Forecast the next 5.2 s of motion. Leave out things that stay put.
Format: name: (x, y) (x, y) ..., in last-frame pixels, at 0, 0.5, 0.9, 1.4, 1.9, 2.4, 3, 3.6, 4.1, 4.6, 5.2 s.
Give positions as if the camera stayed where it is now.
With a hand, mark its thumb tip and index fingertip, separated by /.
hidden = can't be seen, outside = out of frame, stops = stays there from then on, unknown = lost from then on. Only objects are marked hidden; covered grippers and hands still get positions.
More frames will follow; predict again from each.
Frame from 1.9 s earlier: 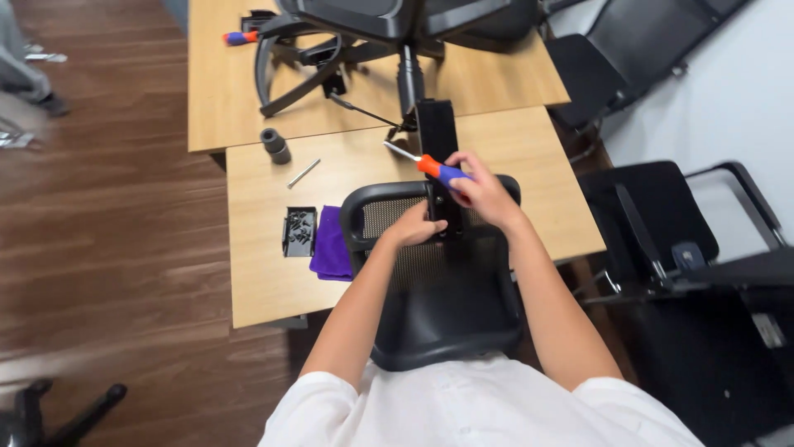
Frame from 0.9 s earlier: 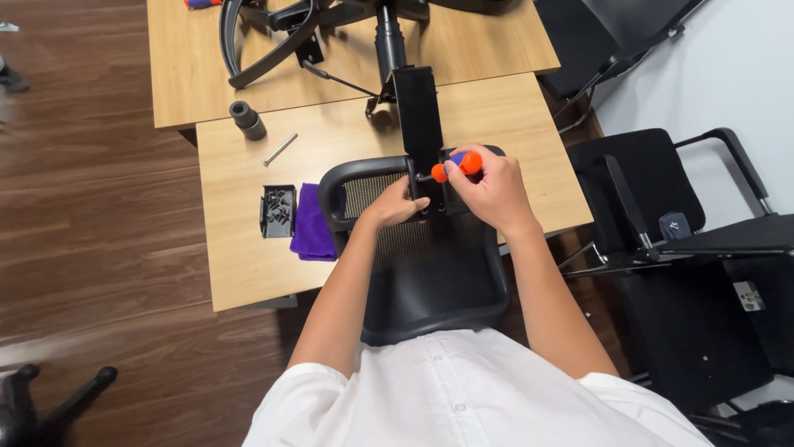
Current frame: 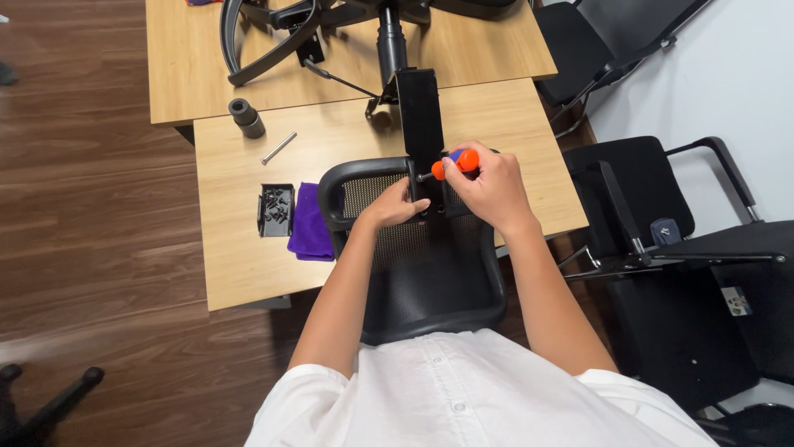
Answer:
right hand: (447, 161)/(453, 156) (431, 156)/(433, 127) (433, 173)/(440, 128) (453, 170)/(440, 142) (423, 159)/(440, 137) (419, 170)/(431, 145) (439, 174)/(446, 141) (448, 170)/(443, 141) (436, 176)/(429, 152) (426, 173)/(435, 146) (433, 174)/(433, 150)

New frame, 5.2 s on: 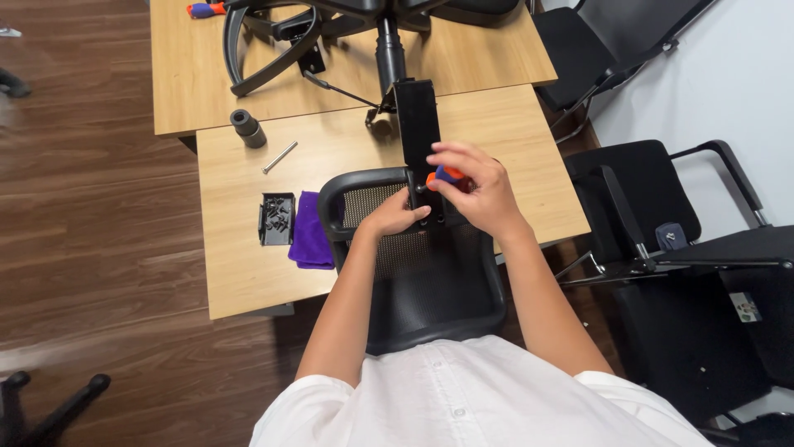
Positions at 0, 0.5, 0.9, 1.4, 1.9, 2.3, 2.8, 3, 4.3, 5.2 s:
right hand: (431, 185)/(431, 161) (433, 184)/(436, 150) (448, 183)/(436, 151) (440, 186)/(435, 150) (430, 190)/(436, 160) (448, 181)/(441, 148) (443, 186)/(434, 153) (440, 180)/(444, 146) (448, 187)/(438, 157) (431, 186)/(438, 153)

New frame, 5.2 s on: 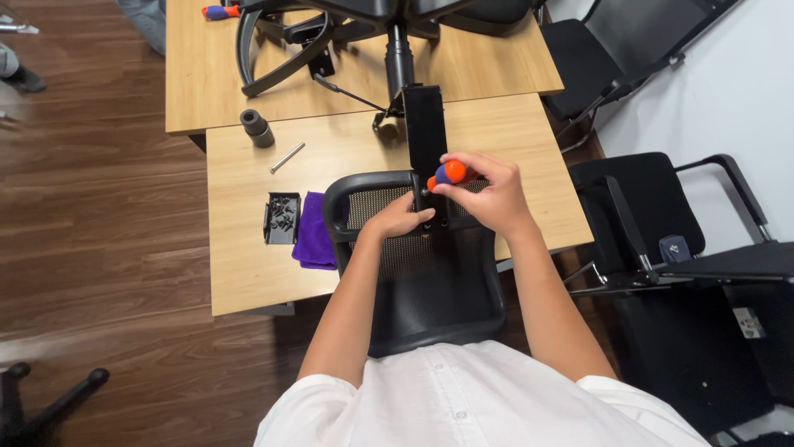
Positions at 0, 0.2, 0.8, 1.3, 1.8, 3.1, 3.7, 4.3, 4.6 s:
orange and blue screwdriver: (443, 176) (435, 171) (264, 169) (274, 168) (294, 164) (295, 188) (304, 188) (321, 183) (329, 192)
black mesh chair backrest with metal bracket: (426, 256) (426, 255) (421, 261) (416, 251) (409, 249) (401, 244) (410, 248) (422, 247) (428, 249)
left hand: (434, 213)/(430, 197) (434, 215)/(427, 198) (440, 213)/(439, 214) (438, 209)/(439, 208) (435, 202)/(434, 214) (433, 205)/(418, 200) (434, 213)/(415, 200) (430, 204)/(429, 196) (426, 199)/(419, 188)
right hand: (435, 189)/(443, 157) (432, 180)/(439, 143) (270, 179)/(257, 150) (258, 156)/(258, 148) (282, 186)/(283, 179) (289, 210)/(284, 205) (297, 208)/(296, 201) (312, 205)/(307, 202) (308, 208)/(300, 195)

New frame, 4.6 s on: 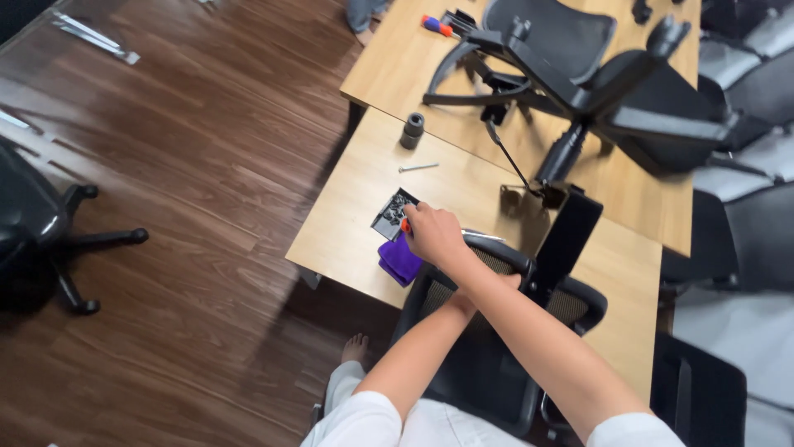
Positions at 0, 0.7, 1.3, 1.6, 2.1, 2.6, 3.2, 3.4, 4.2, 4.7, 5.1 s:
orange and blue screwdriver: (440, 231) (565, 275) (533, 276) (534, 276) (492, 212) (447, 220) (436, 223) (429, 208) stops
black mesh chair backrest with metal bracket: (490, 329) (470, 336) (481, 336) (490, 337) (489, 335) (490, 332) (488, 330) (490, 329) (485, 337) (481, 335) (478, 331)
left hand: (516, 284)/(513, 269) (503, 302)/(505, 289) (504, 303)/(504, 293) (517, 298)/(501, 295) (520, 293)/(499, 291) (525, 294)/(505, 287) (524, 291)/(499, 288) (523, 293)/(501, 288) (516, 293)/(497, 293) (514, 294)/(497, 287) (458, 252)/(449, 246)
right hand: (411, 231)/(412, 217) (548, 269)/(573, 257) (520, 276)/(540, 283) (523, 273)/(541, 281) (528, 242)/(531, 209) (478, 231)/(457, 215) (465, 220)/(457, 201) (531, 234)/(531, 242) (544, 285)/(526, 294) (509, 284)/(509, 288) (516, 286)/(514, 282)

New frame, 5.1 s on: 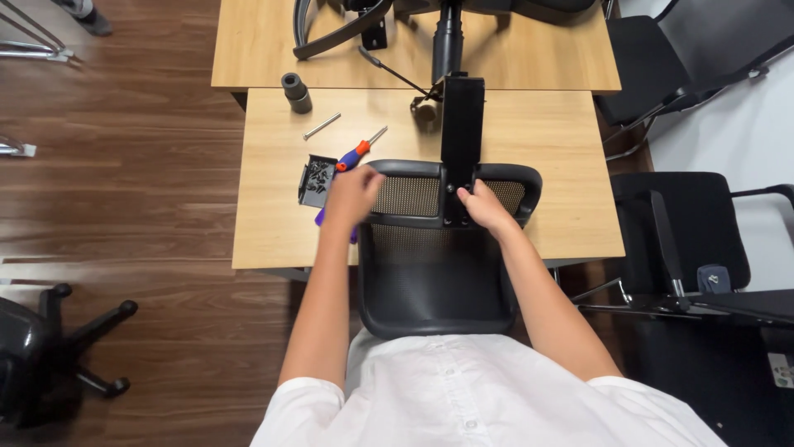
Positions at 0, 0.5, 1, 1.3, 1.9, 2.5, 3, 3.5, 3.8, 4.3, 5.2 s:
black mesh chair backrest with metal bracket: (443, 245) (430, 244) (422, 244) (421, 245) (417, 238) (419, 236) (443, 249) (445, 252) (443, 256) stops
small dark screw: hidden hidden hidden hidden hidden (310, 167) (358, 158) (413, 180) (447, 196) (459, 233) (454, 237)
left hand: (384, 178)/(377, 177) (289, 179)/(289, 176) (301, 187)/(302, 178) (309, 185)/(311, 178) (315, 181)/(317, 175) (314, 170)/(309, 165) (359, 161)/(355, 153) (416, 185)/(410, 176) (444, 197)/(439, 189) (457, 237)/(457, 226) (458, 241)/(453, 222)
right hand: (458, 188)/(459, 186) (453, 186)/(454, 185) (451, 192)/(453, 190) (450, 194)/(450, 191) (445, 189)/(445, 188) (440, 205)/(443, 187) (447, 208)/(448, 201) (448, 205)/(449, 200) (447, 207)/(449, 203) stops

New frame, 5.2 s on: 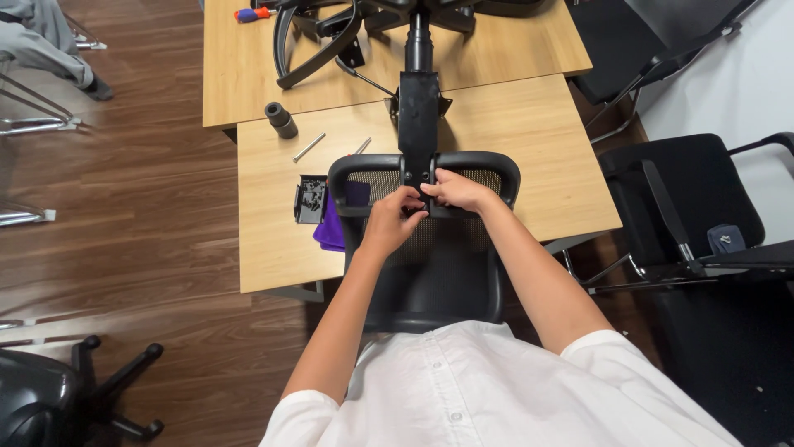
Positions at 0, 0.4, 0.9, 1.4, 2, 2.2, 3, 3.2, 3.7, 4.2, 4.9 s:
left hand: (426, 214)/(418, 196) (430, 214)/(420, 197) (427, 210)/(421, 195) (429, 213)/(420, 196) (430, 215)/(420, 195) (426, 214)/(421, 194) (426, 211)/(421, 194) (424, 214)/(422, 193) (423, 213)/(420, 193) (428, 209)/(419, 200) (416, 217)/(396, 193)

